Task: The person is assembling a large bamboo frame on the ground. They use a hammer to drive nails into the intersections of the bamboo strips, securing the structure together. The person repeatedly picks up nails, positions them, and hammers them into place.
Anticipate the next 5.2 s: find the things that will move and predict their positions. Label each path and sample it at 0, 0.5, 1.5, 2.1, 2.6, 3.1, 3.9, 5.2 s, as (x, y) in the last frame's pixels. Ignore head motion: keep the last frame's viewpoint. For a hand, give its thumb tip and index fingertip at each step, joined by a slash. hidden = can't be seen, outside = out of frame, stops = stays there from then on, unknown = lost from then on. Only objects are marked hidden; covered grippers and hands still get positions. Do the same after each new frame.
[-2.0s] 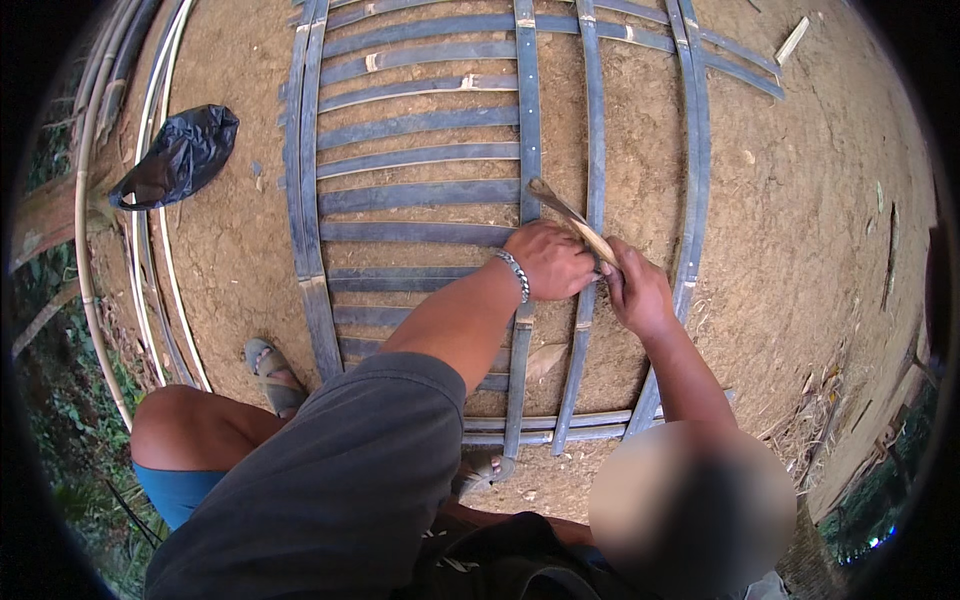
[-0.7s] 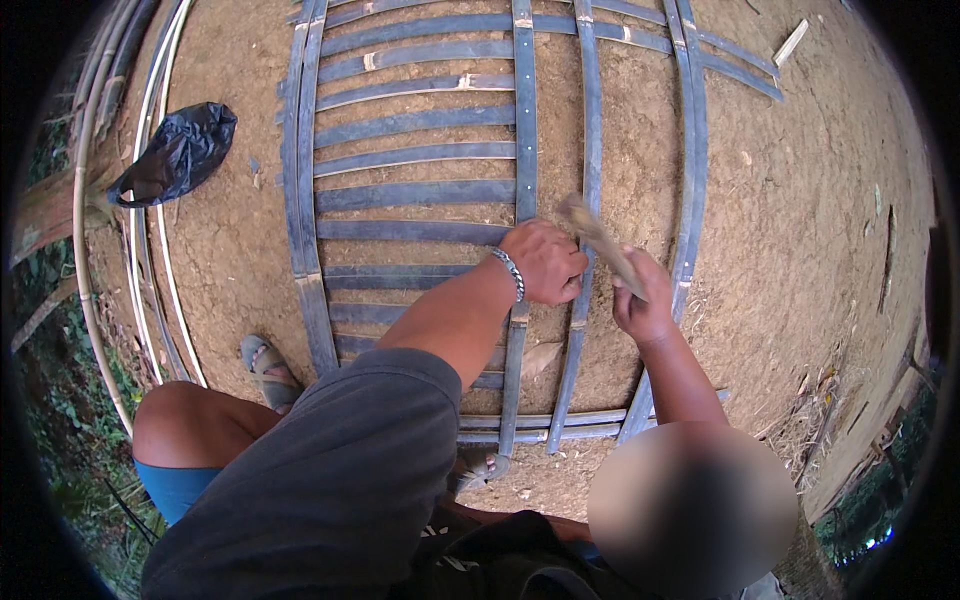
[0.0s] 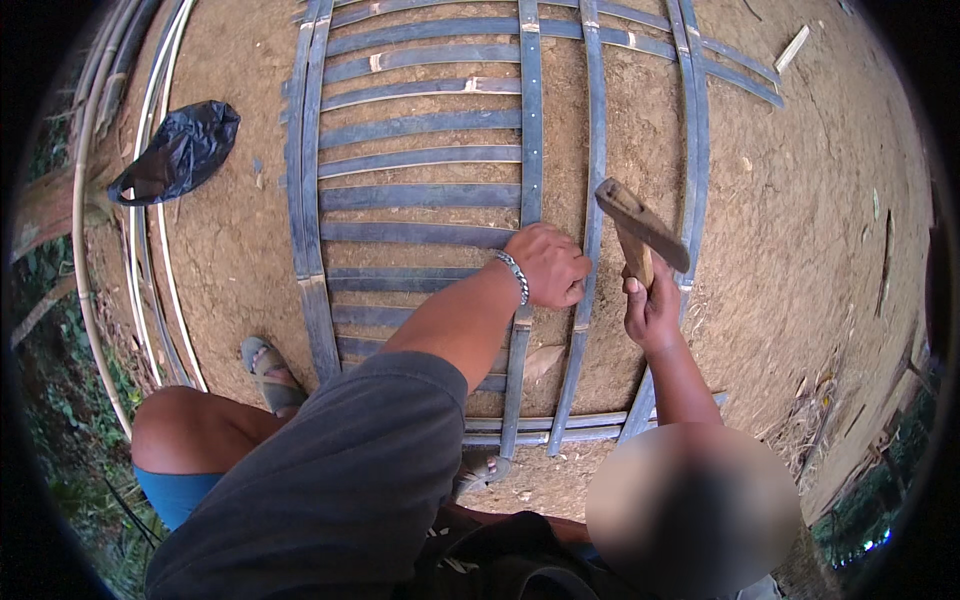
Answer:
wooden-handled hatchet hammer: (636, 246) (629, 194) (583, 226) (582, 308) (576, 304) (570, 304) (583, 291) (581, 148)
left hand: (572, 282)/(568, 272) (574, 282)/(567, 270) (578, 285)/(572, 271) (574, 280)/(567, 266) (528, 215)/(526, 205) (495, 200)/(500, 176) (491, 198)/(497, 172) (318, 199)/(294, 187)
right hand: (627, 274)/(635, 243) (632, 249)/(643, 222) (601, 273)/(609, 242) (523, 348)/(573, 327) (523, 333)/(583, 329) (519, 332)/(580, 324) (531, 321)/(566, 317) (533, 192)/(565, 187)

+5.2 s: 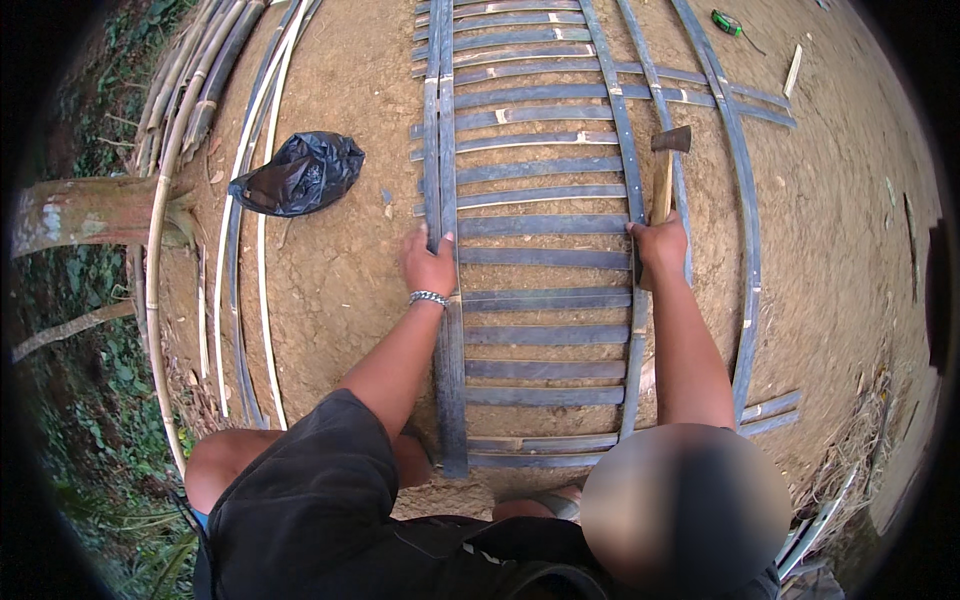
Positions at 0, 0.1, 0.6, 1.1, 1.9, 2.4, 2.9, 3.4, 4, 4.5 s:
wooden-handled hatchet hammer: (663, 187) (665, 189) (664, 187) (664, 186) (662, 185) (661, 187) (666, 200) (660, 269) (668, 262) (658, 266)
left hand: (445, 235)/(418, 223) (455, 236)/(426, 225) (452, 235)/(423, 224) (452, 236)/(425, 223) (531, 236)/(514, 198) (622, 212)/(636, 189) stops
right hand: (630, 227)/(654, 222) (633, 228)/(656, 222) (632, 227)/(655, 220) (631, 227)/(656, 221) (630, 229)/(653, 224) (628, 229)/(652, 228) (635, 235)/(653, 236) (645, 310)/(671, 283) (652, 302)/(677, 278) (653, 311)/(674, 282)

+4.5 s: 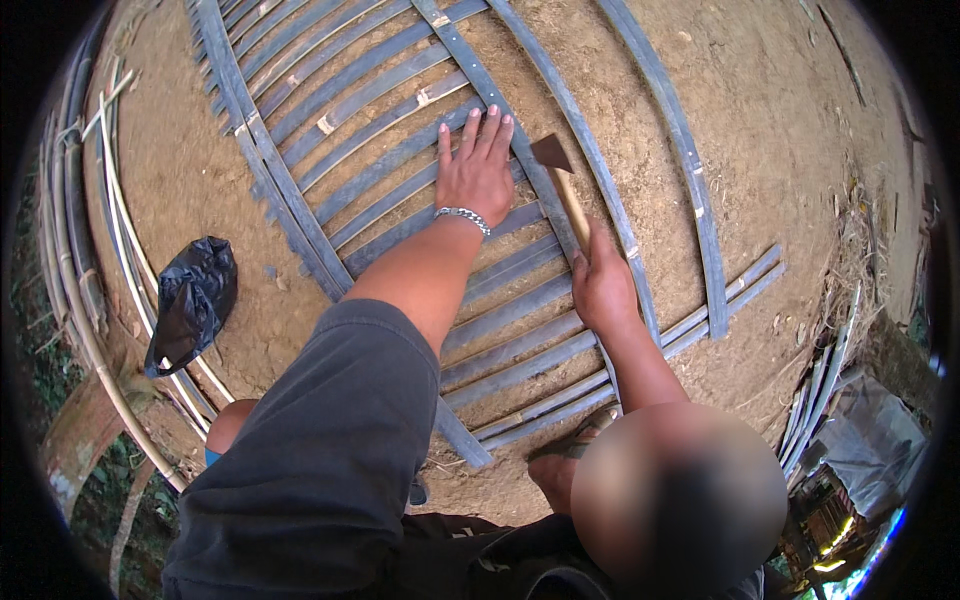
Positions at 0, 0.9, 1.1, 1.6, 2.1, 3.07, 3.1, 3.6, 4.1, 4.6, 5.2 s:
wooden-handled hatchet hammer: (570, 201) (617, 188) (644, 239) (580, 202) (553, 204) (710, 351) (707, 345) (687, 282) (686, 305) stops
right hand: (584, 254)/(596, 212) (598, 240)/(626, 203) (584, 242)/(610, 208) (567, 259)/(587, 230) (560, 252)/(577, 222) (696, 373)/(715, 351) (693, 366)/(712, 344) (684, 315)/(702, 284) (561, 217)/(577, 191) (537, 195)/(559, 180) (538, 186)/(562, 171)

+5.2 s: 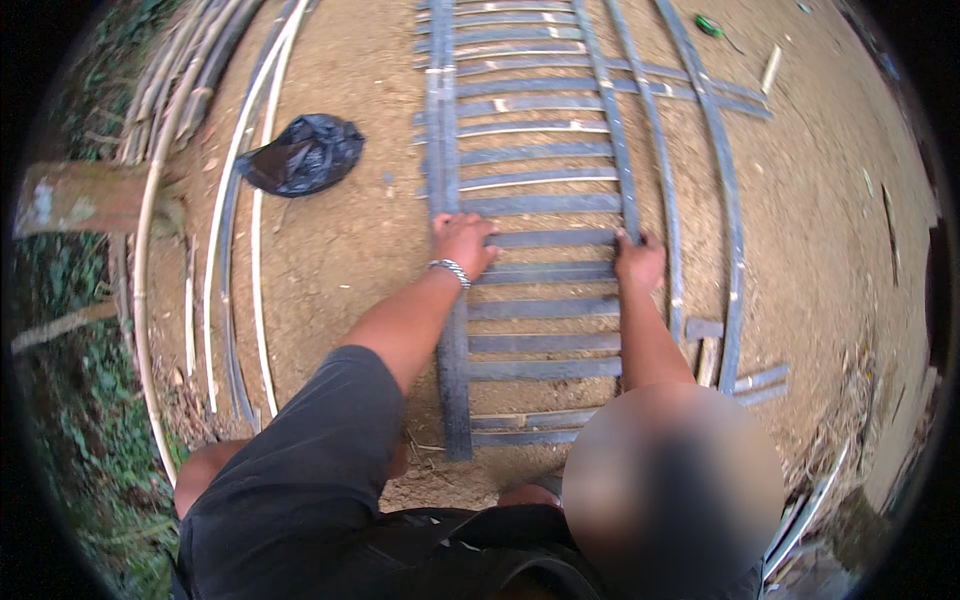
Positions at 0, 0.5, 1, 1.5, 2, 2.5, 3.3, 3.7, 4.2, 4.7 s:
small metal nail: hidden hidden hidden hidden (445, 194) (547, 320) (627, 236) (630, 236) (628, 239) (623, 241)
left hand: (497, 252)/(492, 234) (443, 196)/(436, 189) (327, 165)/(324, 168) (314, 157)/(307, 160) (445, 191)/(445, 199) (546, 321)/(544, 320) (523, 251)/(521, 228) (529, 251)/(530, 230) stops
right hand: (619, 235)/(639, 233) (620, 234)/(643, 235) (627, 248)/(650, 247) (622, 241)/(644, 240) (615, 236)/(639, 236) (549, 334)/(558, 315) (626, 236)/(628, 237) (625, 231)/(628, 233) (625, 236)/(629, 237) (621, 242)/(624, 242)

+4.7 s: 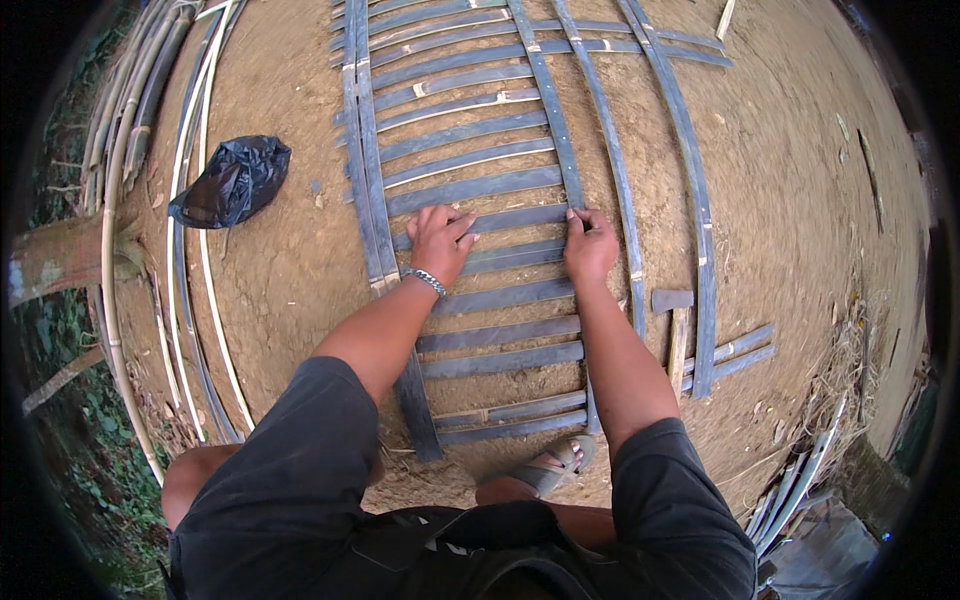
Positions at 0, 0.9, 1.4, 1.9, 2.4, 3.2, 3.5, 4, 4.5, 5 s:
small metal nail: (574, 214) (565, 215) (562, 215) (562, 213) (556, 213) (574, 232) (562, 230) (561, 226) (572, 215) (572, 209)
left hand: (475, 239)/(473, 217) (471, 240)/(469, 217) (472, 241)/(465, 216) (468, 239)/(460, 217) (550, 209)/(576, 184) (543, 210)/(561, 197) (545, 209)/(557, 198) (543, 213)/(555, 202) (555, 218)/(569, 199) (565, 212)/(571, 201)
right hand: (571, 215)/(576, 215) (566, 220)/(569, 215) (565, 223)/(567, 216) (563, 219)/(563, 216) (557, 225)/(560, 218) (570, 242)/(579, 236) (555, 246)/(565, 240) (557, 244)/(564, 240) (574, 219)/(577, 217) (574, 215)/(579, 212)

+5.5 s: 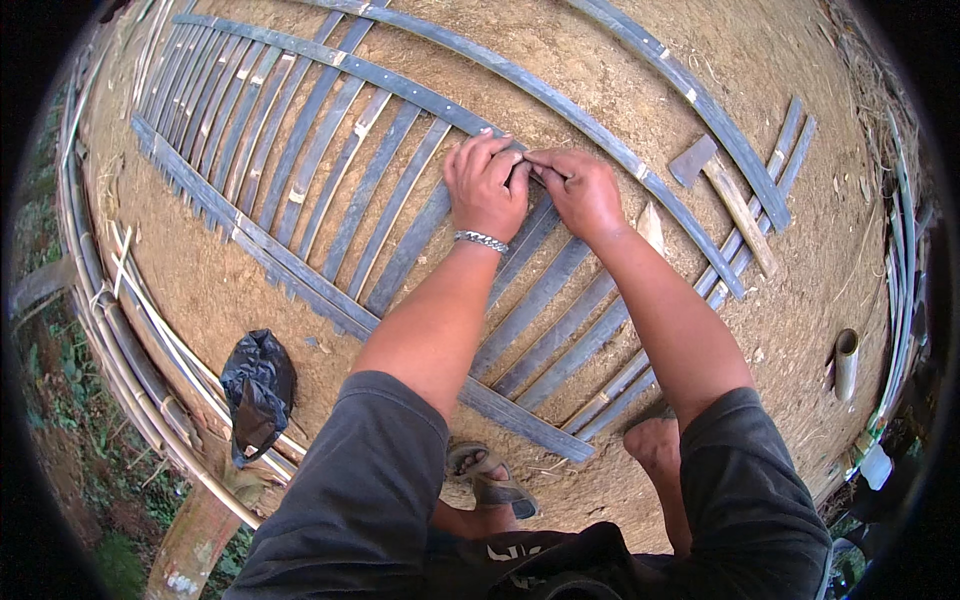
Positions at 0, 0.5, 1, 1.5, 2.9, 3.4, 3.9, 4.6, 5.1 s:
wooden-handled hatchet hammer: (730, 199) (730, 199) (730, 199) (730, 199) (724, 193) (639, 222) (582, 189) (580, 185) (574, 196)
right hand: (538, 168)/(530, 157) (538, 161)/(532, 149) (537, 160)/(532, 150) (538, 158)/(533, 151) (731, 213)/(744, 180) (641, 273)/(648, 240) (597, 238)/(600, 196) (596, 237)/(600, 192) (593, 243)/(594, 200)

